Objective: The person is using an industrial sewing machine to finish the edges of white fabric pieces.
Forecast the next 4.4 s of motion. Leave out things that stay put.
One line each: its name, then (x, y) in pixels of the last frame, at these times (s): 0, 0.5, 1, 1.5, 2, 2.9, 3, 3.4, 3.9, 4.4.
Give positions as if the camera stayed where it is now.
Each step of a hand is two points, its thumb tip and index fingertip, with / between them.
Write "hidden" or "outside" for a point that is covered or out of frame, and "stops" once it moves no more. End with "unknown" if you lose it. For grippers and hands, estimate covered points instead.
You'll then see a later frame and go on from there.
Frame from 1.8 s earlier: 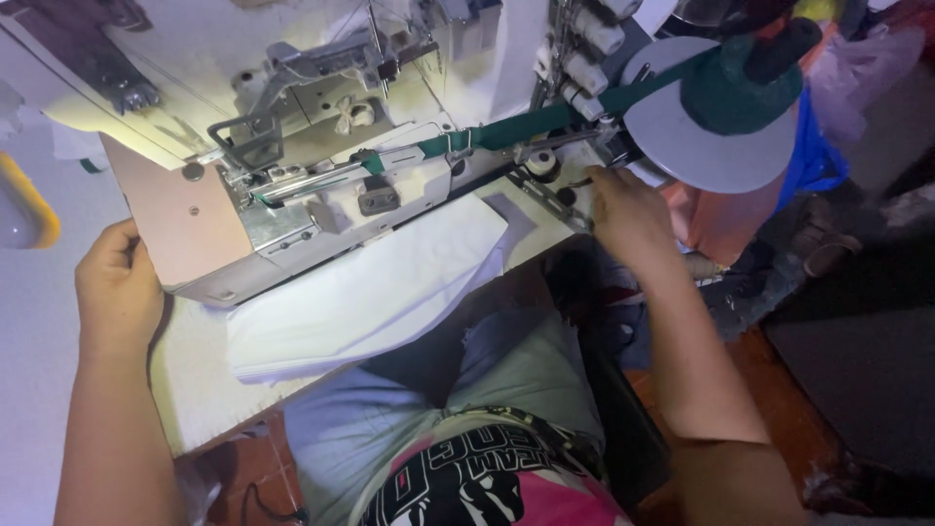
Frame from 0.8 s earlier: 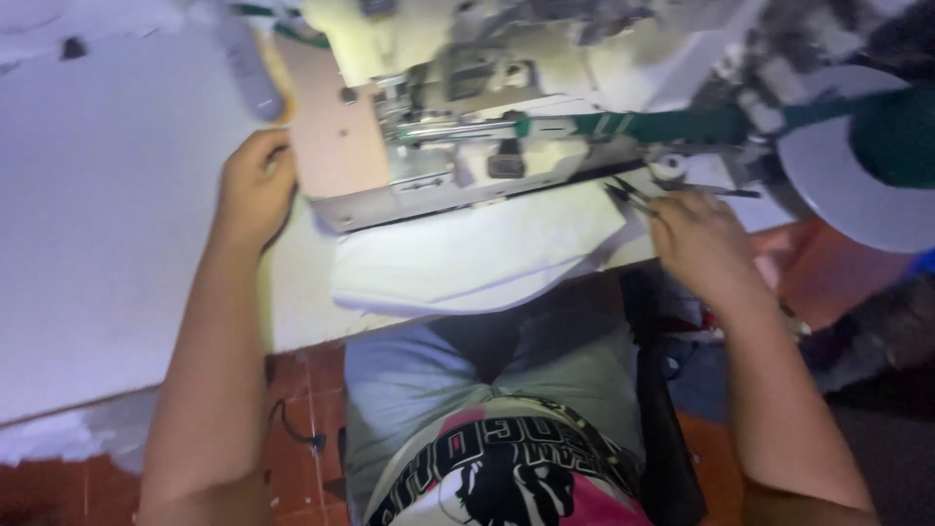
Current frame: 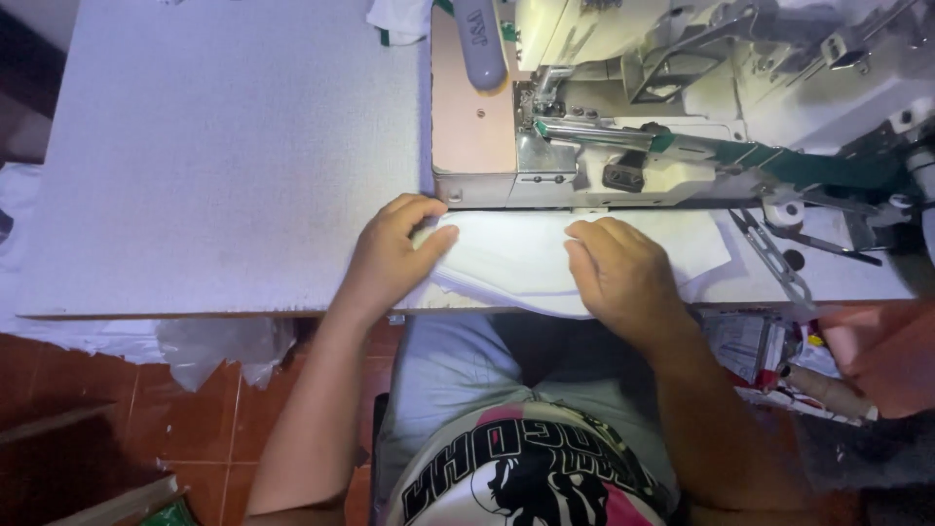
white fabric piece: (555, 257) (565, 257) (485, 256) (509, 276) (511, 267) (517, 260) (518, 263) (512, 252) (502, 213) (495, 157)
left hand: (449, 226)/(447, 215) (450, 227)/(456, 226) (367, 177)/(354, 210) (506, 152)/(515, 130) (563, 166)/(545, 126) (574, 187)/(547, 126) (574, 189)/(548, 127) (549, 156)/(530, 132) (489, 93)/(486, 99) (476, 20)/(478, 2)
right hand: (567, 242)/(566, 245) (582, 235)/(585, 215) (579, 281)/(577, 287) (523, 337)/(503, 324) (527, 341)/(505, 333) (531, 337)/(513, 323) (530, 342)/(509, 320) (530, 347)/(510, 340) (523, 306)/(502, 295) (516, 219)/(509, 224)

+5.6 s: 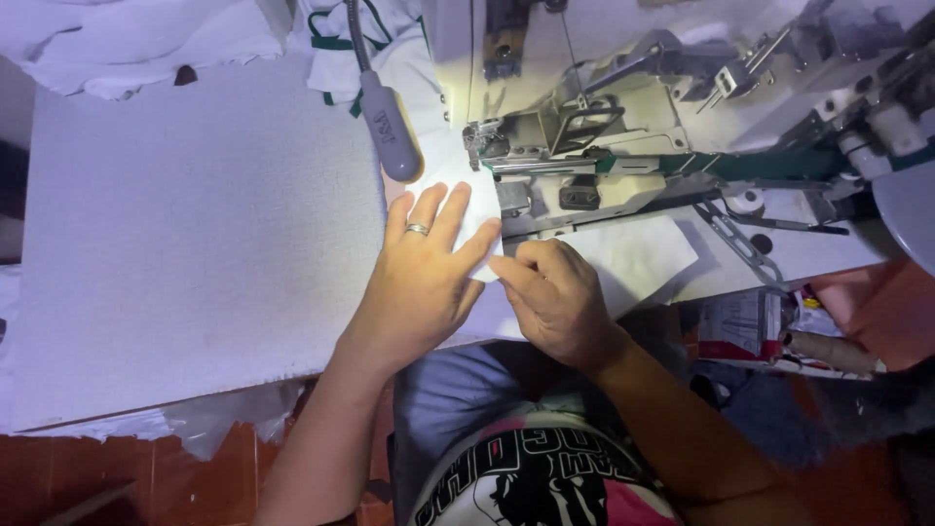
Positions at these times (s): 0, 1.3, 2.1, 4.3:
white fabric piece: (443, 168) (424, 106) (405, 99) (405, 99)
left hand: (488, 263)/(497, 222) (456, 132)/(419, 107) (373, 192)/(374, 194) (507, 252)/(516, 243)
right hand: (505, 273)/(494, 262) (494, 245)/(506, 214) (465, 293)/(471, 306) (502, 264)/(480, 252)

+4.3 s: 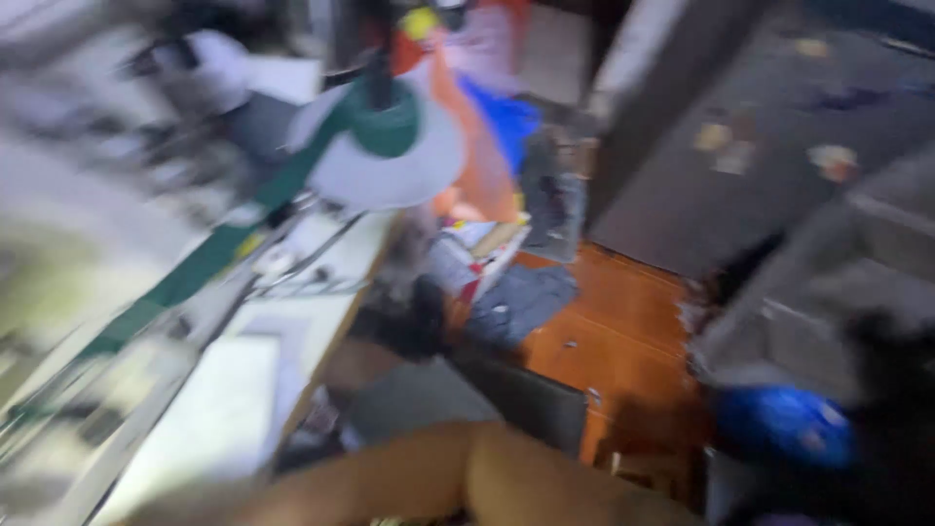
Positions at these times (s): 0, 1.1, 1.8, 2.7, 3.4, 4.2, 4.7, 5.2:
white fabric piece: (212, 416) outside (207, 354) outside outside outside outside outside
left hand: (141, 502)/(142, 484) outside outside outside outside outside outside outside
right hand: outside outside (32, 364)/(36, 371) (240, 433)/(242, 435) outside outside outside outside

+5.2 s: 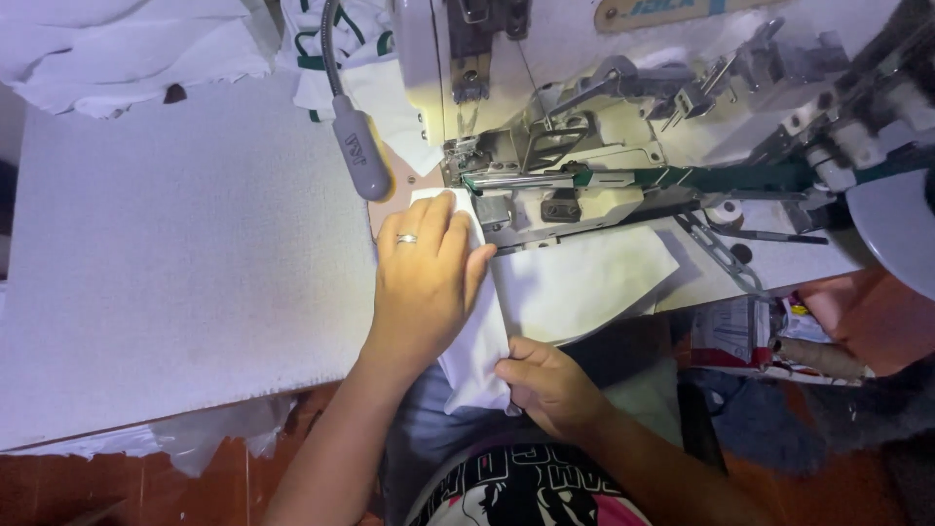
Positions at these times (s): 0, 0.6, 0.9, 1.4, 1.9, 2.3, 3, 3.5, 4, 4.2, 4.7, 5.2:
white fabric piece: (473, 319) (474, 307) (475, 307) (480, 313) (473, 307) (467, 309) (437, 230) (426, 194) (429, 186) (433, 188) (439, 184) (421, 147)
left hand: (491, 244)/(466, 223) (499, 223)/(463, 182) (509, 252)/(475, 196) (511, 251)/(478, 195) (463, 222)/(457, 216) (440, 210)/(445, 196) (398, 115)/(406, 84) (445, 304)/(470, 243) (449, 294)/(478, 233) (455, 299)/(477, 239) (466, 233)/(434, 168) (441, 165)/(407, 136)
right hand: (495, 368)/(475, 356) (502, 372)/(480, 364) (501, 377)/(478, 358) (500, 392)/(476, 368) (502, 392)/(479, 357) (498, 409)/(501, 425) (468, 284)/(455, 273) (468, 278)/(479, 300) (496, 302)/(500, 266) (502, 304)/(486, 293) (500, 271)/(486, 267) (462, 240)/(482, 214)

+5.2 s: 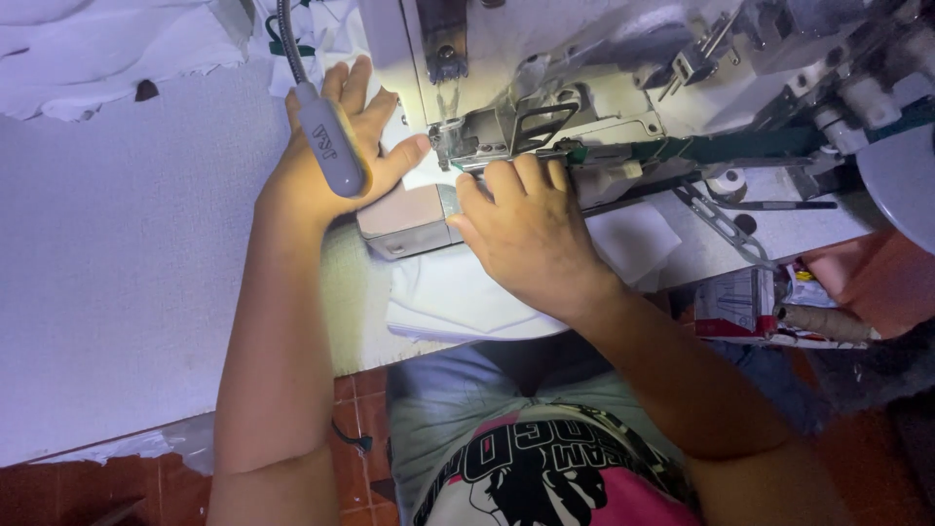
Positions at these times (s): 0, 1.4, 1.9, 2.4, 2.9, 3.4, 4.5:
white fabric piece: (403, 124) hidden hidden hidden (371, 86) stops
white fabric piece: (489, 295) (489, 295) (489, 295) (570, 292) (538, 336) (469, 354) (479, 287)
right hand: (452, 221)/(471, 192) (519, 288)/(521, 281) (516, 303)/(514, 246) (554, 249)/(539, 222) (572, 254)/(561, 248) (491, 380)/(483, 372) (503, 372)/(486, 367)

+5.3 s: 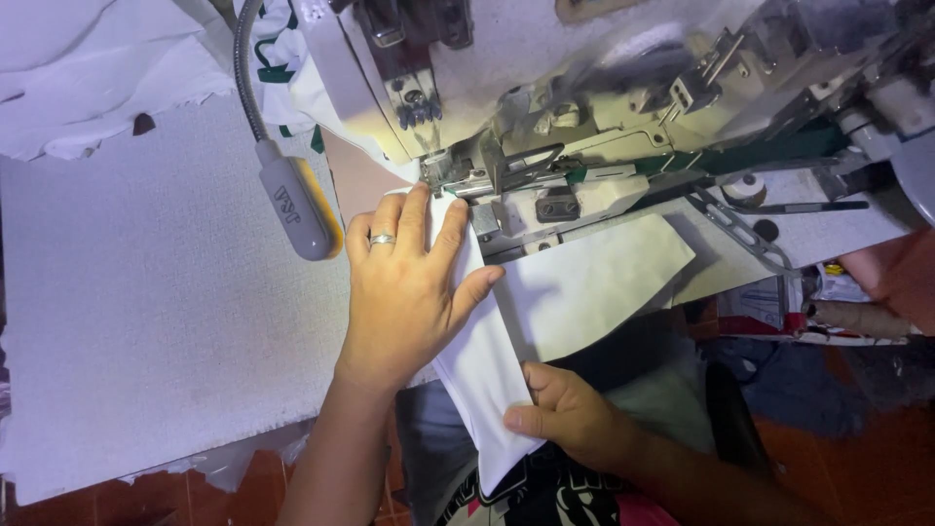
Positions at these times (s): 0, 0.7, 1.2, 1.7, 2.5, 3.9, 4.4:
white fabric piece: (475, 343) (457, 309) (424, 243) (392, 208) (401, 246) (370, 158) (342, 158)
left hand: (502, 269)/(459, 203) (391, 217)/(396, 213) (373, 151)/(372, 120) (411, 332)/(434, 286) (446, 336)/(446, 284) (385, 165)/(355, 105) (328, 262)/(310, 246)
right hand: (506, 416)/(484, 395) (500, 401)/(477, 396) (459, 304)/(441, 295) (463, 321)/(467, 333) (486, 359)/(475, 354) (443, 354)/(443, 343) (414, 367)/(409, 358)

